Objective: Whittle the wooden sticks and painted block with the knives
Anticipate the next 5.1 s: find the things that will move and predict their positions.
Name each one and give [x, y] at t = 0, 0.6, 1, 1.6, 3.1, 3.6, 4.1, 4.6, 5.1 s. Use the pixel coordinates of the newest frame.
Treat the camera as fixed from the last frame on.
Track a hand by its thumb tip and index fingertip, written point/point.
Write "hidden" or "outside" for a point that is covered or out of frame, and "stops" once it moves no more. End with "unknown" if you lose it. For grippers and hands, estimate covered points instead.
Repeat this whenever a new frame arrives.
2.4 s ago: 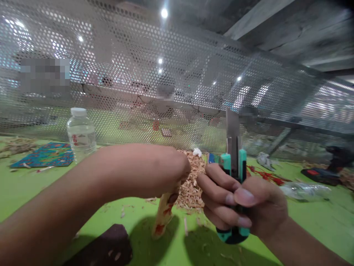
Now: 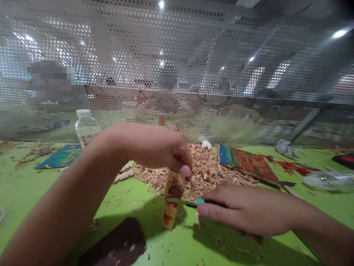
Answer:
teal and black utility knife: [199, 202] [204, 222] [214, 239] outside hidden outside outside outside outside
wooden block with red-orange paint: [173, 198] [172, 197] [173, 201] [171, 205] hidden hidden hidden outside outside
left hand: [185, 173]/[185, 183] [184, 168]/[182, 177] [180, 165]/[176, 179] [167, 173]/[179, 173] unknown
right hand: [195, 210]/[216, 222] [203, 235]/[222, 242] unknown

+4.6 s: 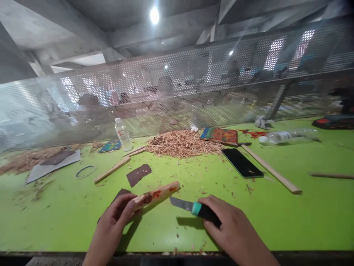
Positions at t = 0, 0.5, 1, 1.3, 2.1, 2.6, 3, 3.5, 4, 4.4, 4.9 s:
teal and black utility knife: [196, 209] [213, 196] [217, 196] [213, 199] [207, 207] [180, 221] [181, 226] [182, 223] [183, 220] [183, 217] [181, 213]
wooden block with red-orange paint: [155, 197] [154, 198] [156, 204] [158, 209] [160, 196] [166, 204] [166, 204] [169, 205] [170, 202] [168, 197] [165, 195]
left hand: [135, 202]/[137, 200] [139, 202]/[141, 199] [139, 207]/[141, 205] [144, 213]/[144, 205] [162, 209]/[160, 204] [180, 235]/[175, 222] [179, 234]/[178, 211] [179, 227]/[177, 232] [179, 221]/[178, 230] [175, 215]/[172, 227] [170, 207]/[170, 219]
right hand: [210, 218]/[197, 205] [211, 204]/[211, 199] [212, 204]/[212, 199] [212, 208]/[211, 201] [208, 213]/[204, 207] [182, 229]/[178, 220] [179, 234]/[180, 224] [180, 232]/[181, 219] [180, 231]/[184, 217] [180, 228]/[186, 215] [176, 222]/[184, 212]

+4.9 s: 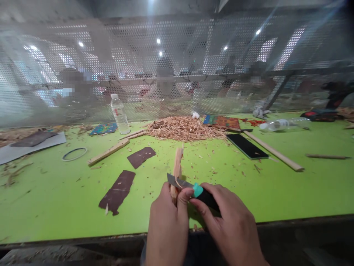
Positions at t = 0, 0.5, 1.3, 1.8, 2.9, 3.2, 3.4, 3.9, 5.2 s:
teal and black utility knife: [197, 191] [191, 186] [207, 159] [199, 170] [196, 172] stops
wooden block with red-orange paint: [177, 174] [171, 173] [172, 187] [179, 194] [183, 190] [180, 193] [179, 193] [186, 210] [163, 181]
left hand: [186, 185]/[183, 198] [180, 180]/[181, 196] [183, 195]/[184, 214] [186, 187]/[191, 190] [178, 196]/[184, 186] [173, 188]/[188, 190] [172, 190]/[186, 190] [181, 197]/[193, 195] [163, 178]/[166, 179]
right hand: [194, 199]/[199, 190] [189, 191]/[195, 184] [205, 160]/[207, 163] [199, 173]/[201, 174] [196, 176]/[199, 178] stops

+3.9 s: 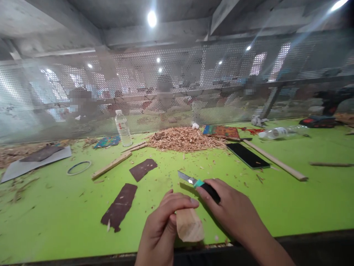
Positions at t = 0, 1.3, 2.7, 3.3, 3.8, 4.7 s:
teal and black utility knife: [199, 184] [199, 184] [196, 185] [200, 184] [200, 186] [194, 192]
wooden block with red-orange paint: [188, 224] [165, 193] [170, 192] [159, 190] [168, 188] [158, 188]
left hand: [183, 209]/[194, 208] [165, 191]/[168, 191] [174, 179]/[173, 176] [161, 190]/[160, 182] [178, 202]/[167, 183] [155, 191]/[158, 178]
right hand: [199, 188]/[203, 190] [200, 188]/[203, 190] [198, 188]/[200, 192] [202, 189]/[199, 187] [202, 191]/[198, 186] [198, 197]/[195, 193]

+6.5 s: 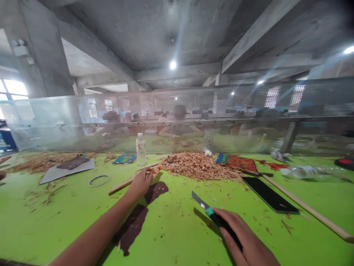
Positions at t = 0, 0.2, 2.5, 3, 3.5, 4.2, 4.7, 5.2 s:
teal and black utility knife: [211, 212] [210, 212] hidden [204, 224] [199, 200] [204, 225] [200, 209] [201, 203]
wooden block with red-orange paint: [152, 172] [155, 177] [155, 183] stops
wooden stick with blue-purple paint: [123, 185] [123, 185] [173, 226] [172, 223] [176, 223] [183, 223] [180, 226] [190, 242]
left hand: [155, 174]/[153, 172] [157, 178]/[155, 175] [167, 206]/[167, 208] [174, 208]/[172, 206] unknown

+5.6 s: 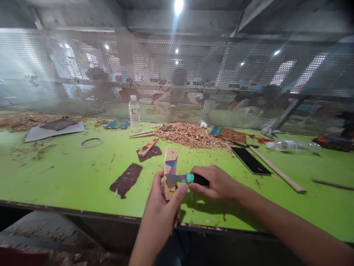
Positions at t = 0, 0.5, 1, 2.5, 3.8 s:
teal and black utility knife: [190, 178] [188, 186] [186, 184] [190, 167] [189, 167]
wooden stick with blue-purple paint: [170, 184] [172, 180] [169, 178] [173, 183] [176, 178]
left hand: [185, 182]/[173, 174] [189, 184]/[179, 189] [184, 178]/[175, 187] [186, 186]/[178, 179] [186, 181]/[181, 194]
right hand: [188, 187]/[195, 184] [188, 196]/[195, 189] [185, 193]/[193, 187] [188, 175]/[193, 175] [190, 170]/[197, 170]

